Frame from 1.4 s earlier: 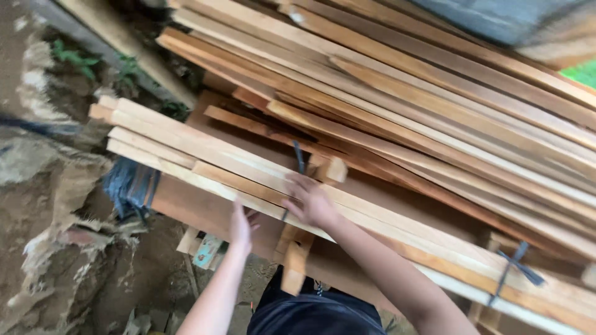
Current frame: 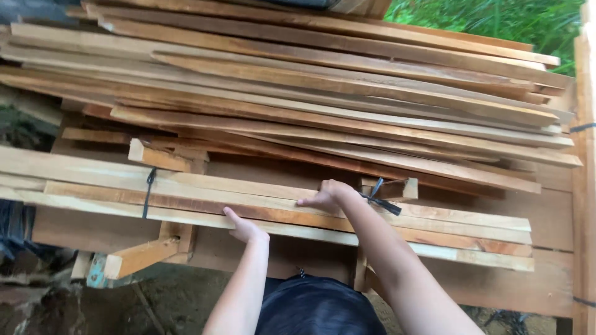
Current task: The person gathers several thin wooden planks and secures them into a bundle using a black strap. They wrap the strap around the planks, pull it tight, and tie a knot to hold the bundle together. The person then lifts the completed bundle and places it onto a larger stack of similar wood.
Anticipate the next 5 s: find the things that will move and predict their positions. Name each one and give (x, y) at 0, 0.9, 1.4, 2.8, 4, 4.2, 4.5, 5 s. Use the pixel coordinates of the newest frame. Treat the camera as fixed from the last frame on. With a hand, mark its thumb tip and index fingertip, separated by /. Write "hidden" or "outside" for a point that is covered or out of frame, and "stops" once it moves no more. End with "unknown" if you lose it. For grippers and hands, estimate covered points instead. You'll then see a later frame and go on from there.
strapped bundle of pale planks with one orange-brown plank: (261, 207) (255, 205) (254, 202) (259, 206) outside outside outside outside
left hand: (226, 203)/(233, 223) (224, 198)/(232, 218) (224, 197)/(233, 216) (196, 210)/(208, 212) outside/(428, 325) outside outside outside
right hand: (295, 208)/(323, 203) (301, 198)/(310, 190) (298, 197)/(309, 189) (299, 200)/(315, 190) outside/(587, 305) outside outside outside

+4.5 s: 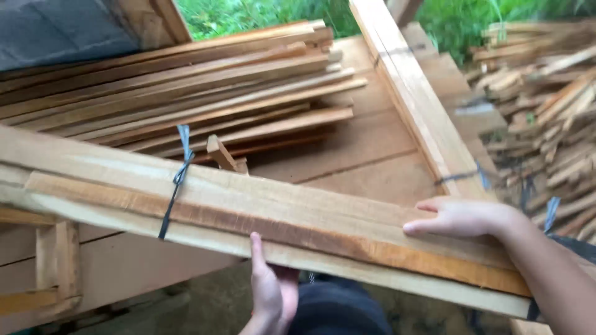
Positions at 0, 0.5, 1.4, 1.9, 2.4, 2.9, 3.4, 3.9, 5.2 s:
strapped bundle of pale planks with one orange-brown plank: (337, 232) (382, 221) (440, 193) (417, 174) (419, 152) (412, 148) (423, 149) (459, 152) (443, 131)
left hand: (249, 234)/(274, 220) (326, 198)/(339, 198) (417, 146)/(397, 163) (385, 121)/(376, 137) (399, 89)/(385, 112) (399, 96)/(380, 117) (415, 142)/(396, 156) (468, 170)/(438, 181) (458, 193)/(433, 202)
right hand: (412, 221)/(423, 210) (457, 248)/(462, 243) (482, 234)/(474, 243) (452, 212)/(444, 220) (453, 180)/(439, 195) (445, 176)/(433, 192) (452, 176)/(442, 190) (487, 183)/(477, 191) (489, 221)/(480, 223)

